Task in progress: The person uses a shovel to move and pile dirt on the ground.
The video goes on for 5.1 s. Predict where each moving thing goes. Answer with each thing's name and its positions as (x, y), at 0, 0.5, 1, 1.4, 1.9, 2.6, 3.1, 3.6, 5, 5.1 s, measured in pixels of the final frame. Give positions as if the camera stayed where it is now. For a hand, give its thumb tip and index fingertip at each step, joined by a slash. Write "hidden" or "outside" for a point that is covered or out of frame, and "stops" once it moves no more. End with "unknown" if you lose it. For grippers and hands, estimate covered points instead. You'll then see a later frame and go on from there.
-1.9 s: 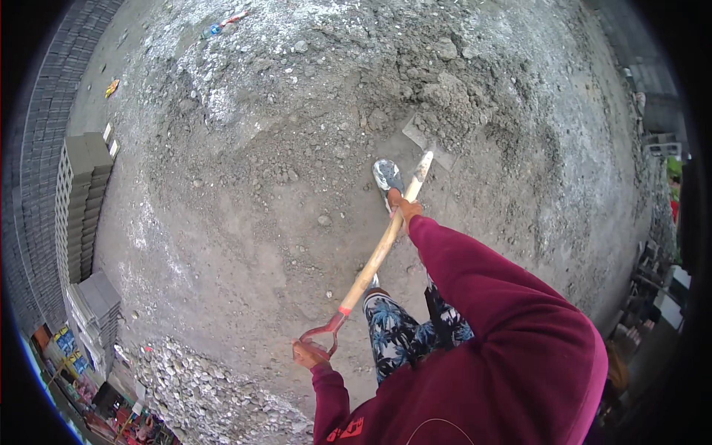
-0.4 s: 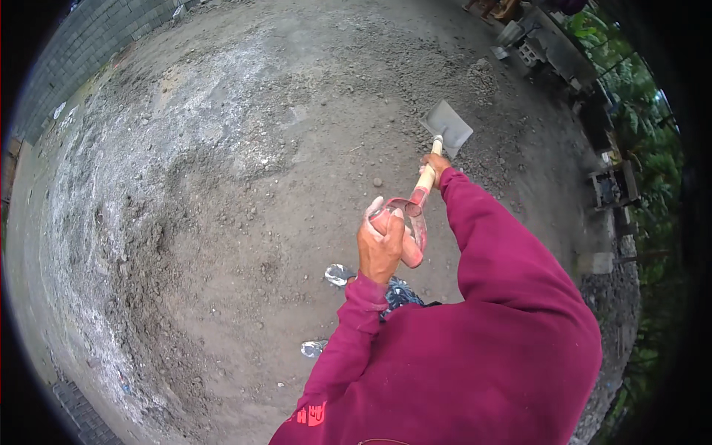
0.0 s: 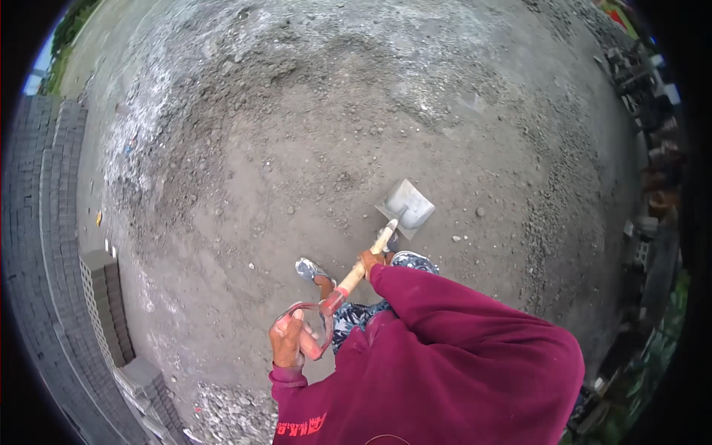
shovel with wooden shaft and red D-handle: (363, 267) (265, 274) (208, 239) (182, 226) (223, 207) (237, 212) (234, 255) (299, 271) (234, 217) (222, 210)
left hand: (306, 309)/(314, 313) (283, 371)/(295, 371) (218, 288)/(222, 284) (178, 264)/(182, 258) (236, 274)/(245, 268) (253, 304)/(261, 297) (255, 377)/(266, 374) (224, 374)/(227, 379) (226, 328)/(234, 313) (218, 324)/(226, 308)
right hand: (371, 248)/(371, 252) (285, 286)/(292, 283) (227, 254)/(237, 256) (198, 244)/(204, 244) (236, 231)/(241, 230) (232, 205)/(236, 204) (230, 248)/(235, 249) (295, 254)/(298, 257) (245, 224)/(254, 223) (237, 222)/(246, 220)

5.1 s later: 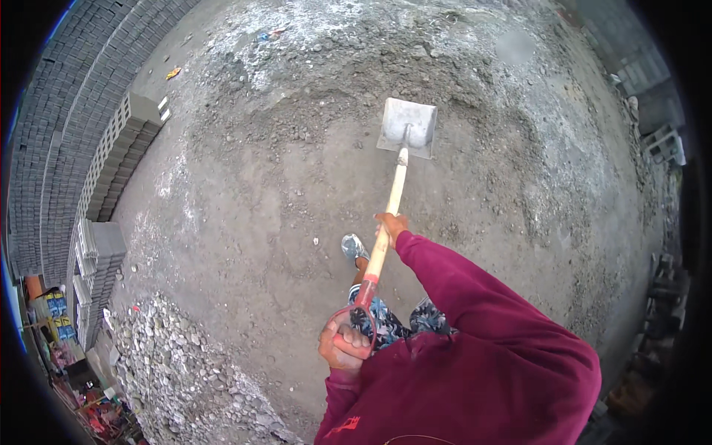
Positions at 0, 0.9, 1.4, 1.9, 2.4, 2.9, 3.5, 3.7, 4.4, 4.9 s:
shovel with wooden shaft and red D-handle: (393, 207) (321, 22) (316, 36) (313, 74) (318, 99) (320, 157) (423, 255) (560, 317) (485, 292) (340, 175)
left hand: (331, 329)/(351, 316) (275, 10)/(277, 15) (282, 42)/(284, 42) (245, 114)/(255, 121) (237, 153)/(250, 157) (213, 255)/(230, 261) (256, 258)/(268, 268) (486, 271)/(480, 283) (478, 293)/(471, 295) (273, 284)/(287, 265)
right hand: (378, 219)/(383, 223) (311, 43)/(309, 46) (315, 60)/(316, 63) (293, 105)/(296, 112) (324, 98)/(326, 102) (320, 157)/(324, 162) (421, 242)/(419, 245) (549, 298)/(542, 300) (460, 278)/(455, 281) (329, 192)/(335, 199)

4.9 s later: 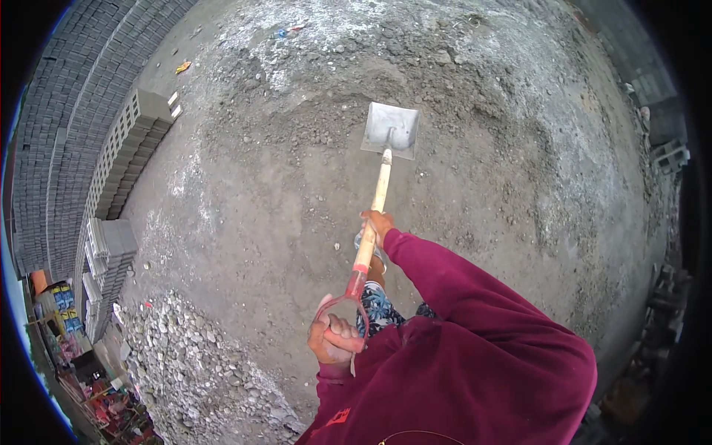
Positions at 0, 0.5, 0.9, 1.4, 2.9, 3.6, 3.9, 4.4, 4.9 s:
shovel with wooden shaft and red D-handle: (378, 202) (322, 90) (332, 62) (331, 57) (323, 108) (342, 112) (355, 107) (354, 186) (447, 282)
left hand: (321, 319)/(332, 297) (263, 114)/(271, 106) (283, 53)/(288, 50) (262, 61)/(267, 57) (255, 164)/(268, 164) (276, 193)/(290, 196) (280, 193)/(296, 200) (246, 299)/(262, 306) (309, 299)/(315, 310)
right hand: (363, 212)/(367, 217) (321, 105)/(326, 108) (329, 74)/(332, 76) (318, 74)/(318, 78) (310, 135)/(311, 139) (342, 112)/(343, 115) (355, 104)/(359, 107) (347, 177)/(349, 180) (443, 265)/(441, 266)

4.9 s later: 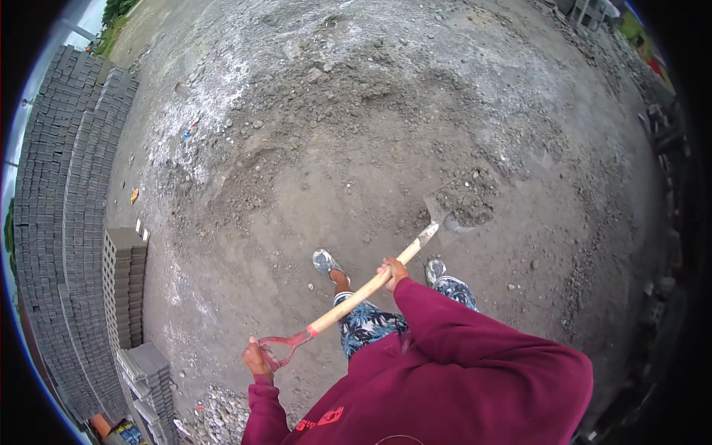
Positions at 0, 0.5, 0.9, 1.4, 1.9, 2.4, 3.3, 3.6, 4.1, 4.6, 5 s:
shovel with wooden shaft and red D-handle: (392, 271) (623, 307) (490, 257) (340, 120) (306, 38) (308, 53) (327, 51) (339, 49) (354, 45) (346, 46) (331, 55)
left hand: (254, 337)/(270, 345) (625, 332)/(622, 309) (440, 271)/(436, 266) (285, 174)/(294, 168) (260, 32)/(263, 34) (263, 64)/(263, 64) (321, 48)/(319, 46) (314, 57)/(313, 54) (317, 39)/(317, 40) (306, 41)/(308, 39) (275, 60)/(280, 55)
right hand: (390, 256)/(392, 258) (621, 292)/(617, 297) (482, 249)/(480, 251) (338, 138)/(344, 143) (306, 58)/(308, 60) (304, 77)/(307, 79) (338, 70)/(340, 73) (336, 74)/(339, 77) (343, 66)/(343, 70) (343, 66)/(343, 71) (320, 80)/(322, 83)

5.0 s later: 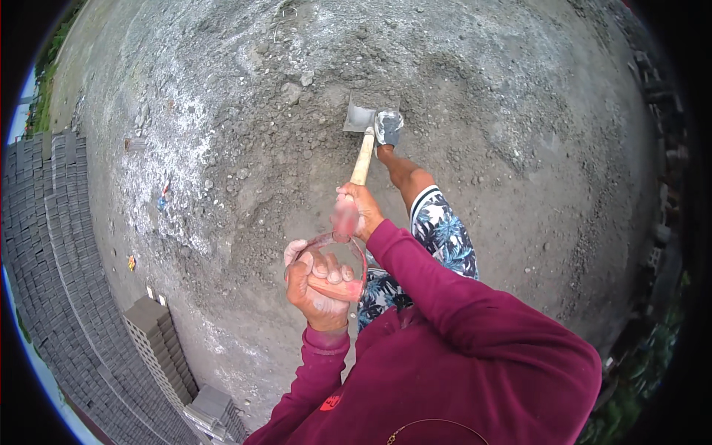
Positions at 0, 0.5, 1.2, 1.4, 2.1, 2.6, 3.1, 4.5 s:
shovel with wooden shaft and red D-handle: (362, 166) (358, 148) (357, 116) (369, 139) (369, 143) (367, 148) (379, 183) (590, 314)
left hand: (301, 253)/(303, 237) (304, 235)/(302, 223) (320, 198)/(318, 184) (351, 213)/(348, 202) (337, 231)/(349, 223) (331, 267)/(348, 268) (339, 326)/(355, 323) (590, 338)/(583, 341)
right hand: (340, 183)/(343, 184) (343, 175)/(344, 177) (351, 145)/(352, 147) (363, 159)/(364, 161) (363, 163)/(365, 164) (364, 134)/(367, 137) (373, 171)/(377, 172) (574, 294)/(573, 294)

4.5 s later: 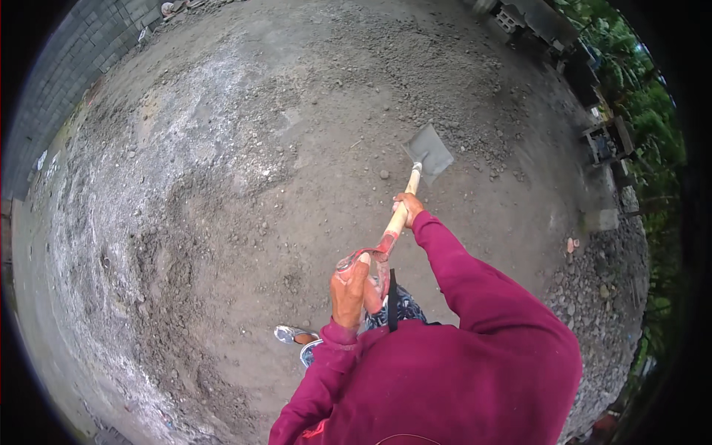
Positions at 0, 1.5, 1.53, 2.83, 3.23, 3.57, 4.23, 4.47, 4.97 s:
shovel with wooden shaft and red D-handle: (406, 202) (243, 350) (240, 347) (177, 321) (160, 305) (181, 296) (199, 287) (199, 296) (255, 370)
left hand: (362, 264)/(369, 274) (289, 427)/(296, 424) (282, 421)/(288, 415) (195, 373)/(198, 366) (173, 353)/(175, 346) (205, 363)/(215, 353) (233, 378)/(239, 371) (253, 394)/(260, 386) outside
right hand: (395, 199)/(397, 200) (260, 368)/(272, 372) (255, 363)/(267, 367) (196, 336)/(200, 334) (178, 317)/(183, 316) (197, 314)/(207, 312) (198, 278)/(201, 277) (197, 286)/(198, 283) (238, 361)/(243, 360)

